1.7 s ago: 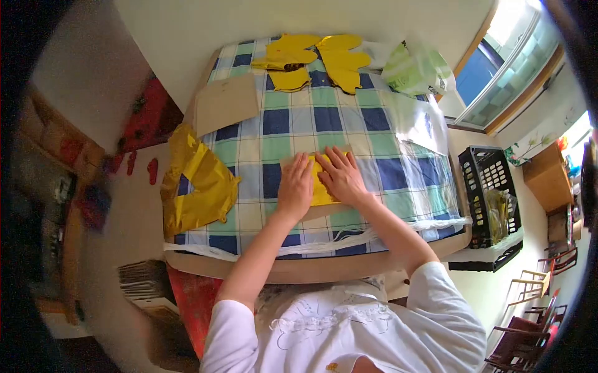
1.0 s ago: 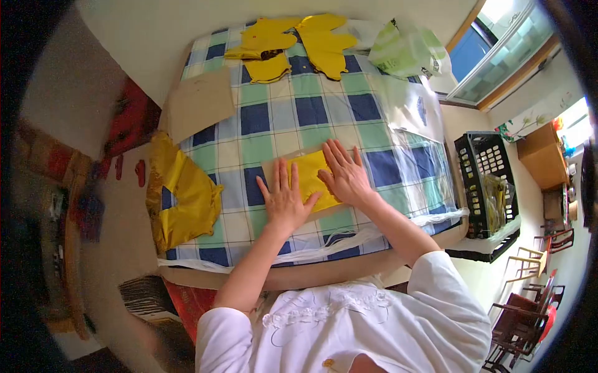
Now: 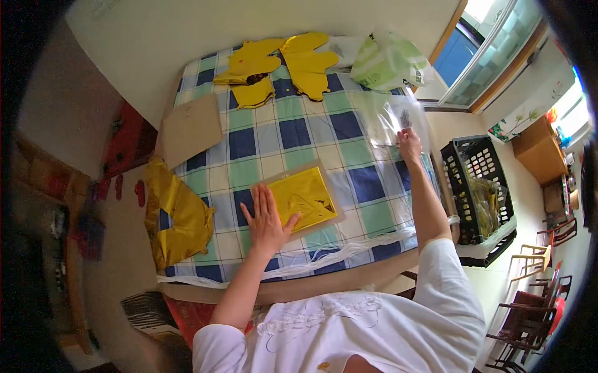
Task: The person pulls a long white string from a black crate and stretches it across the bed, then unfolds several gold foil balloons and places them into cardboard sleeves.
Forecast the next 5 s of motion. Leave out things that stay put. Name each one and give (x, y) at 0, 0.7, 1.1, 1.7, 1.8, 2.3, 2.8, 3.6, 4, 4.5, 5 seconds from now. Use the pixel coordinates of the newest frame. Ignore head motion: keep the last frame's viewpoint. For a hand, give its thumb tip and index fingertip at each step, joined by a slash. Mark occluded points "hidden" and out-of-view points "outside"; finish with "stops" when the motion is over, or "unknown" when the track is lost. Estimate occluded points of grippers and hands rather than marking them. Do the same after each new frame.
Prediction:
folded gold foil balloon: (301, 200) (301, 202) (301, 202) (300, 202) (298, 205) (316, 203) (324, 198) (311, 204) (312, 204) (305, 202) (303, 193)
brown cardboard backing card: (298, 201) (298, 201) (298, 201) (297, 206) (296, 208) (312, 204) (321, 198) (309, 205) (310, 204) (302, 201) (298, 199)
clear plastic bag with printed text: (393, 119) (395, 120) (350, 124) (275, 150) (269, 147) (259, 151) (255, 151) (273, 151) stops
left hand: (297, 215)/(265, 187) (283, 210)/(260, 185) (270, 187)/(253, 160) (263, 163)/(258, 148) (260, 164)/(258, 150) (259, 174)/(259, 161) (261, 175)/(260, 171) (298, 171)/(303, 156) (300, 173)/(306, 158) (299, 175)/(307, 160) (247, 186)/(241, 178)
right hand: (397, 130)/(401, 132) (405, 127)/(406, 130) (356, 121)/(356, 118) (319, 164)/(323, 162) (321, 166)/(325, 163) (349, 169)/(351, 170) (357, 164)/(358, 162) (339, 176)/(343, 175) (337, 175)/(340, 173) (318, 211)/(312, 196) (335, 224)/(324, 194)

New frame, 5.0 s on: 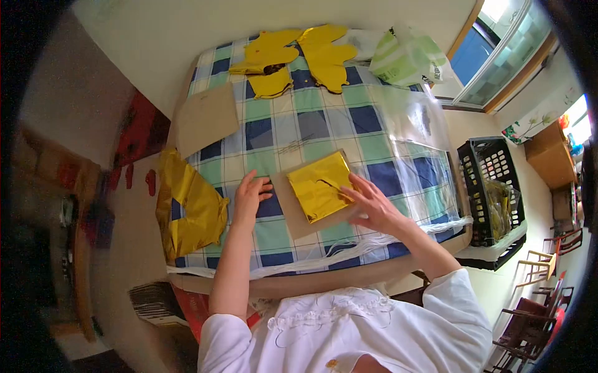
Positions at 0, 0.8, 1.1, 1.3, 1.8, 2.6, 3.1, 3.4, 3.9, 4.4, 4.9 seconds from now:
folded gold foil balloon: (320, 186) (319, 180) (315, 183) (314, 182) (322, 180) (325, 181) (317, 175) (314, 171) (320, 170) (323, 160) (320, 163)
brown cardboard backing card: (316, 192) (315, 183) (310, 183) (309, 182) (316, 182) (319, 181) (313, 177) (307, 173) (313, 174) (313, 160) (310, 159)
clear plastic bag with printed text: (292, 147) (292, 147) (292, 147) (292, 147) (292, 147) (291, 151) (304, 152) (310, 148) (313, 151) (315, 151) (316, 163)
left hand: (264, 178)/(257, 169) (312, 224)/(302, 187) (316, 220)/(305, 188) (315, 218)/(306, 187) (267, 189)/(258, 179) (277, 192)/(281, 196) (279, 181)/(284, 176) (289, 173)/(293, 167) (303, 181)/(304, 175) (310, 183)/(315, 180) (320, 216)/(319, 202)
right hand: (352, 220)/(343, 188) (345, 151)/(347, 153) (346, 159)/(348, 167) (346, 161)/(348, 169) (350, 167)/(348, 176) (356, 173)/(356, 182) (351, 188)/(350, 174) (356, 189)/(352, 189) (334, 200)/(324, 201) (328, 183)/(321, 180) (343, 199)/(339, 195)

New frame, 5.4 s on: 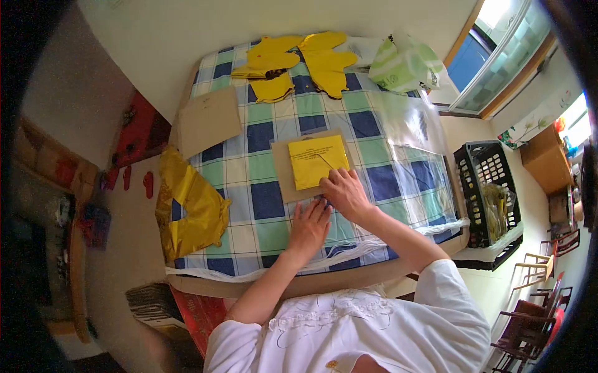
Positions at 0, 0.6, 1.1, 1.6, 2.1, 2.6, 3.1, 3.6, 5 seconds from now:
folded gold foil balloon: (319, 161) (316, 166) (314, 165) (311, 171) stops
thin clear plastic straw: hidden hidden hidden (447, 178) (448, 178) (367, 189) (358, 185) (344, 170) (343, 172)
left hand: (328, 225)/(329, 208) (320, 226)/(319, 206) (344, 228)/(341, 206) (339, 229)/(338, 206) (326, 217)/(326, 199) (332, 223)/(334, 206) (331, 224)/(334, 207) (331, 226)/(333, 211) (330, 226)/(332, 212)
right hand: (328, 192)/(326, 185) (328, 193)/(328, 185) (341, 187)/(341, 180) (447, 186)/(449, 185) (451, 194)/(455, 195) (373, 216)/(374, 214) (367, 203)/(370, 201) (351, 186)/(358, 187) (353, 190)/(354, 181)

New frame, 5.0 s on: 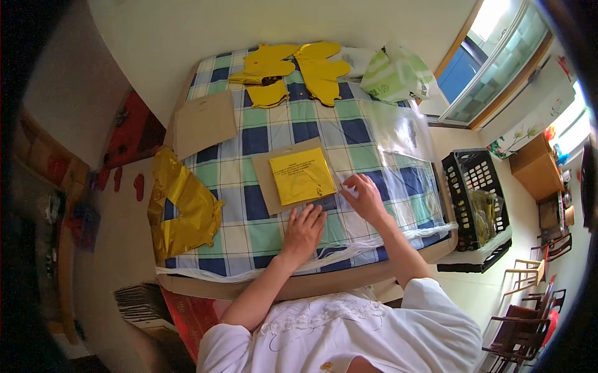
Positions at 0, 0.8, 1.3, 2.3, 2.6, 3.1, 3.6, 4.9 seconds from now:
folded gold foil balloon: (303, 176) (303, 176) (303, 176) (305, 178) (302, 177) (300, 176) (299, 176) (313, 168)
brown cardboard backing card: (294, 175) (294, 175) (294, 175) (297, 177) (294, 175) (293, 174) (292, 173) (305, 166)
clear plastic bag with printed text: (302, 177) (303, 177) (302, 178) (304, 177) (302, 176) (300, 175) (299, 175) (312, 166)
left hand: (321, 228)/(323, 214) (318, 232)/(320, 219) (286, 207)/(287, 198) (297, 209)/(296, 198) (330, 201)/(328, 192) (341, 206)/(340, 200) (341, 204)/(337, 200) (110, 217)/(104, 210)
right hand: (344, 193)/(345, 185) (323, 216)/(312, 204) (324, 221)/(307, 207) (342, 196)/(348, 195) (343, 194)/(347, 194) (341, 192)/(343, 192) (340, 192)/(341, 193) (349, 195)/(348, 185)

